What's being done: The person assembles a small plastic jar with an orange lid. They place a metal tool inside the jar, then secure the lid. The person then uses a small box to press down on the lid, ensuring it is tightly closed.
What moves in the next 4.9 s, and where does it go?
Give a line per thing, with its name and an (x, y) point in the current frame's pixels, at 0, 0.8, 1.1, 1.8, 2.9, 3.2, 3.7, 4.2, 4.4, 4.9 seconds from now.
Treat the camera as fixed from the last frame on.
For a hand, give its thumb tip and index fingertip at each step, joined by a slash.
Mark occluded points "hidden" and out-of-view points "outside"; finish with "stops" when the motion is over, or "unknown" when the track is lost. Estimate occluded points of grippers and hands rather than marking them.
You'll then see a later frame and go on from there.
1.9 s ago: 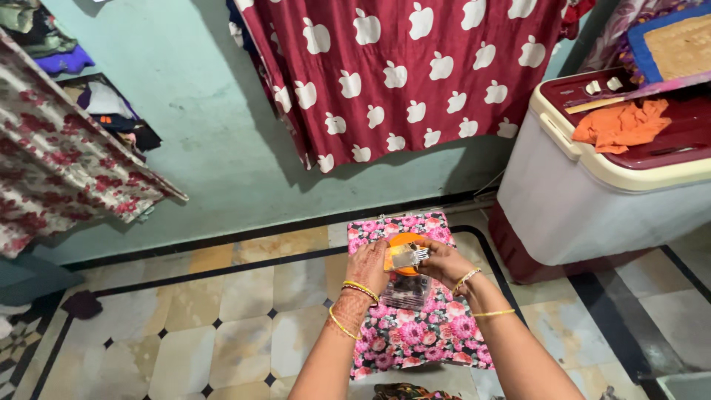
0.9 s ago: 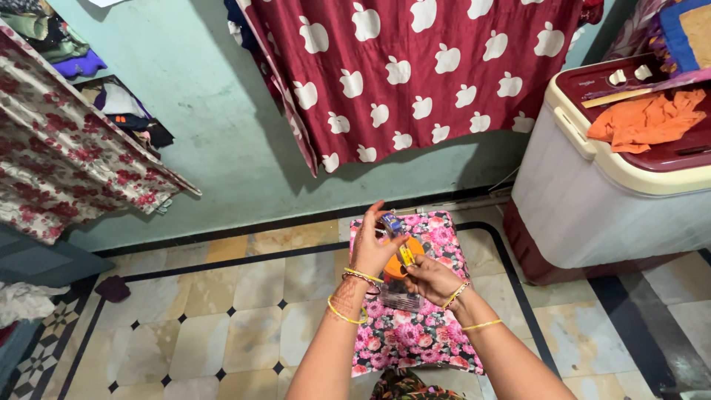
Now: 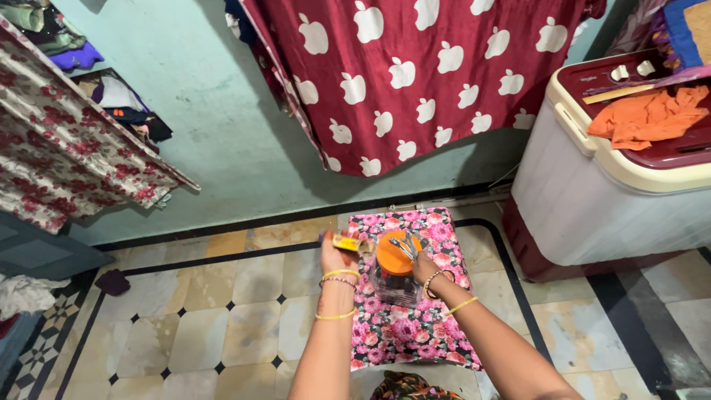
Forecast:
small yellow cardboard box: (351, 243) (344, 267) (348, 264) (353, 265) (360, 266) (361, 266) (363, 267) (360, 269) (358, 270) (374, 273)
bunch of white cotton swabs: (404, 247) (387, 247) (386, 249) (377, 254) stops
left hand: (327, 231)/(338, 230) (322, 250)/(339, 247) (331, 244)/(353, 245) (332, 244)/(351, 243) (338, 247)/(357, 248) (339, 248)/(357, 249) (341, 247)/(360, 251) (340, 248)/(358, 250) (337, 248)/(357, 251) (356, 250)/(369, 256)
right hand: (413, 258)/(414, 256) (413, 262)/(422, 253) (416, 266)/(424, 253) (416, 271)/(433, 246) (423, 260)/(424, 262) (427, 258)/(426, 260) (428, 258)/(426, 259) (406, 276)/(409, 274) (405, 276)/(410, 273) (381, 286)/(387, 256)

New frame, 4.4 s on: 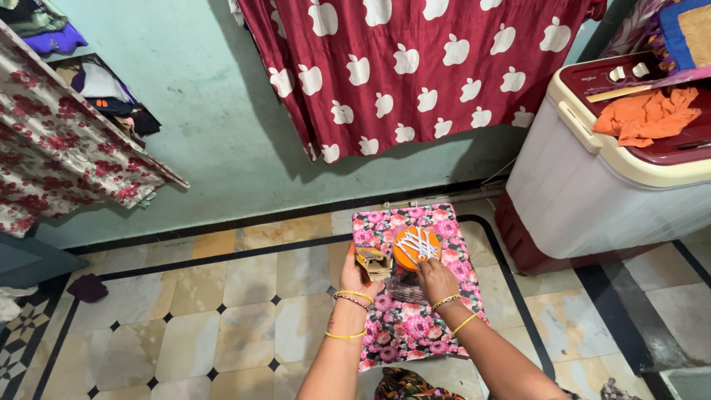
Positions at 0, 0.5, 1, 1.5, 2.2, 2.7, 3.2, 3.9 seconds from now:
small yellow cardboard box: (373, 264) (392, 267) (420, 255) (420, 256) (416, 238) (400, 245) (384, 250) (386, 252)
left hand: (351, 243)/(371, 245) (370, 245)/(382, 250) (423, 355)/(444, 357) outside/(424, 384) (364, 264)/(352, 239) (396, 255)/(398, 234) (372, 259)/(382, 236) (370, 256)/(380, 237)
right hand: (418, 270)/(422, 266) (404, 280)/(412, 249) (429, 268)/(430, 249) (427, 269)/(427, 250) (433, 250)/(421, 229) (419, 250)/(415, 229) (424, 279)/(420, 269) (451, 251)/(450, 245)

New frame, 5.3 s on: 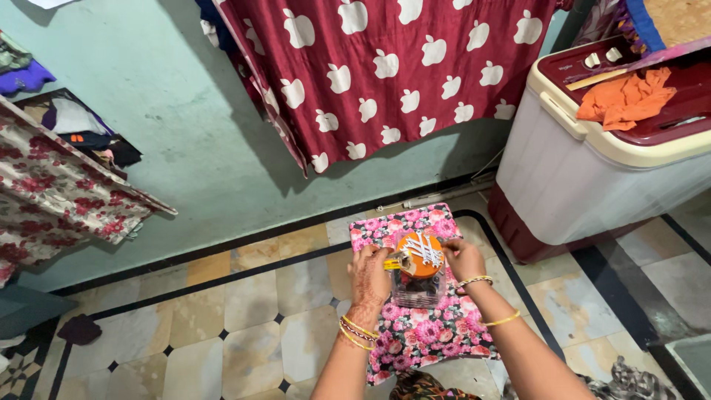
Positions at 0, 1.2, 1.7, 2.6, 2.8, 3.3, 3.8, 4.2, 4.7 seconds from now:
white cotton swab: hidden (449, 245) (429, 258) hidden hidden hidden hidden hidden hidden
left hand: (382, 267)/(391, 251) (377, 272)/(388, 255) (378, 272)/(389, 256) (387, 275)/(397, 260) (387, 275)/(399, 261) (384, 272)/(393, 258) (410, 276)/(398, 254) (405, 269)/(392, 255) (401, 270)/(387, 257)
right hand: (443, 250)/(445, 246) (462, 248)/(464, 249) (446, 255)/(446, 254) (413, 268)/(415, 271) (410, 269)/(416, 271) (420, 278)/(415, 267) (421, 274)/(416, 262) (445, 260)/(436, 252) (428, 266)/(432, 256)

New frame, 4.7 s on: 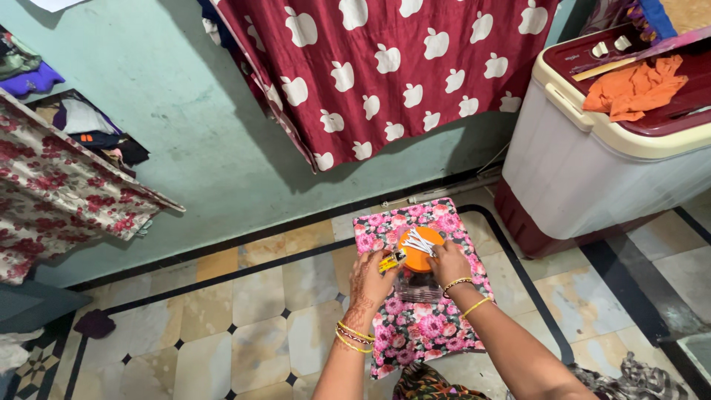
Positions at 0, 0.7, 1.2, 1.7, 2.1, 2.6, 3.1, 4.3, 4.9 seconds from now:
right hand: (430, 260)/(434, 250) (449, 244)/(449, 239) (426, 251)/(429, 244) (429, 262)/(419, 254) (443, 260)/(446, 254) (442, 263)/(446, 257) (453, 246)/(452, 241) (418, 263)/(419, 262) (429, 268)/(418, 262)

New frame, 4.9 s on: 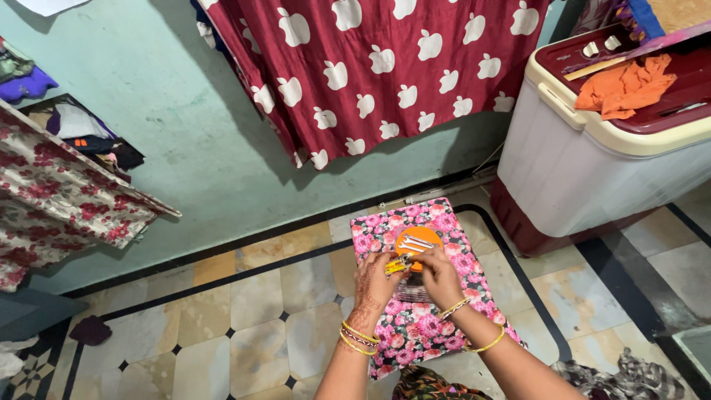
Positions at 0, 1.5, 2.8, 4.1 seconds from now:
right hand: (426, 265)/(414, 259) (442, 249)/(439, 245) (416, 263)/(412, 254) (436, 267)/(428, 248)

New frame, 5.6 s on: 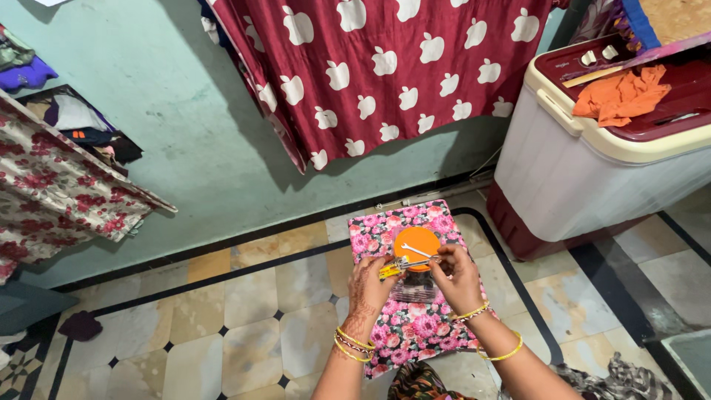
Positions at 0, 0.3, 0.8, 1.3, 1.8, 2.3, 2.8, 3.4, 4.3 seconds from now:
small yellow cardboard box: (392, 269) (396, 270) (396, 272) (389, 270) (385, 269) (393, 269) (397, 270) (406, 274) (410, 274)
white cotton swab: (417, 251) (417, 251) (417, 251) (418, 250) (418, 258) (430, 256) (424, 265) hidden hidden
left hand: (400, 275)/(390, 259) (399, 281)/(393, 260) (404, 279)/(395, 261) (396, 277)/(387, 260) (395, 275)/(383, 260) (403, 275)/(393, 259) (405, 278)/(396, 260) (411, 282)/(407, 262) (415, 284)/(405, 267)
right hand: (431, 264)/(438, 254) (413, 272)/(415, 264) (416, 272)/(411, 263) (436, 260)/(434, 250) (436, 261)/(432, 257) (455, 256)/(449, 251) (440, 263)/(434, 258) (422, 274)/(421, 268) (426, 282)/(425, 258)

